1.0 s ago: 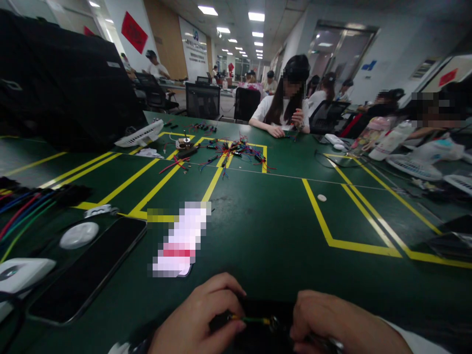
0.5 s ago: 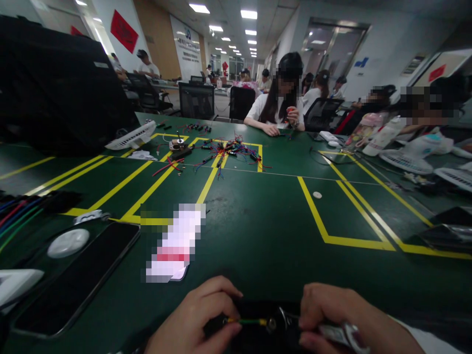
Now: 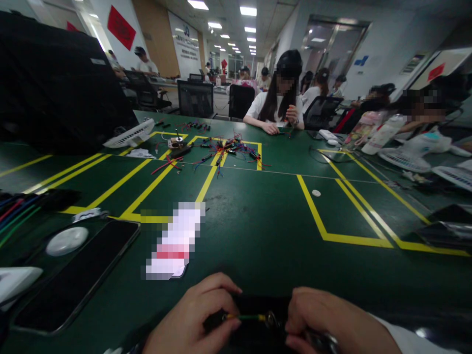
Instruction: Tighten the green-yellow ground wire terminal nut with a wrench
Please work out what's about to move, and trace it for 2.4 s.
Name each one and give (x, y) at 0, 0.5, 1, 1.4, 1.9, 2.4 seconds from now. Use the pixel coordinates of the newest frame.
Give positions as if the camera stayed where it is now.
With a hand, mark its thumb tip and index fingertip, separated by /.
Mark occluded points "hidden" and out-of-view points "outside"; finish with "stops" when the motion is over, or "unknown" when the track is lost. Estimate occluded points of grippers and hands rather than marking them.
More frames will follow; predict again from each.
silver metal wrench: (319, 339) (320, 310) (321, 352) (326, 344) (323, 343) (320, 329)
right hand: (297, 337)/(297, 344) (304, 331)/(295, 330) (307, 350)/outside (314, 345)/(295, 353) (306, 349)/(300, 341) (306, 339)/(293, 343)

